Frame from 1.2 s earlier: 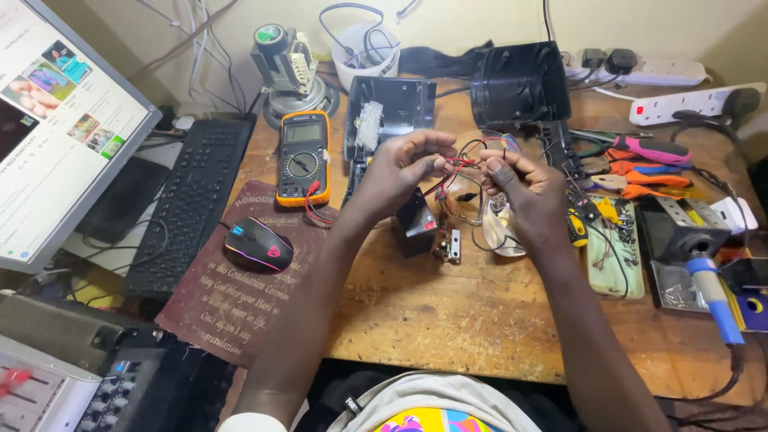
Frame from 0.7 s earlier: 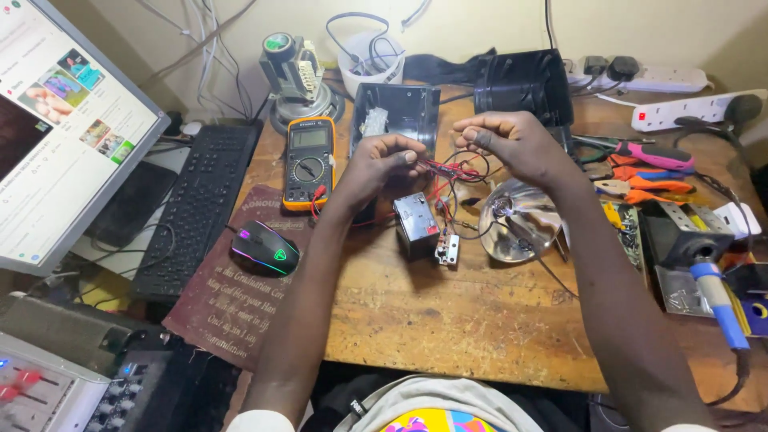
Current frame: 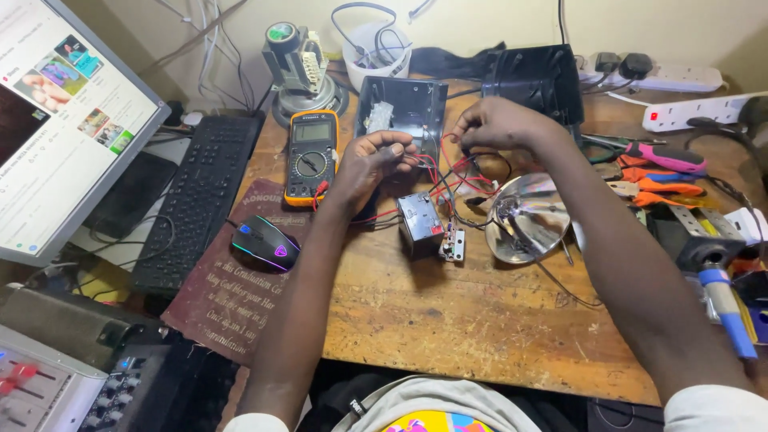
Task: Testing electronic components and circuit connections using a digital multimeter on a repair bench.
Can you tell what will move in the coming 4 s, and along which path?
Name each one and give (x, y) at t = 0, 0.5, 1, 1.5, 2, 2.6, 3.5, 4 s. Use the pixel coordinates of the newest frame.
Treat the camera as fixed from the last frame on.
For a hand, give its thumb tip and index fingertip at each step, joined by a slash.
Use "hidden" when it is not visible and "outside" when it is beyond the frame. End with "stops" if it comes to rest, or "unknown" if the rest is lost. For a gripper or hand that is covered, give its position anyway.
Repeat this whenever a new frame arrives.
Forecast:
tangled red and black test leads: (454, 172) (456, 171) (452, 174) (446, 162) (486, 143) (482, 149) (471, 158) (460, 163)
right hand: (463, 145)/(459, 146) (478, 149)/(474, 148) (466, 165)/(458, 154) (475, 127)/(455, 106) (595, 61)/(600, 14) (568, 81)/(557, 62) (504, 105)/(502, 88) (463, 141)/(457, 127)

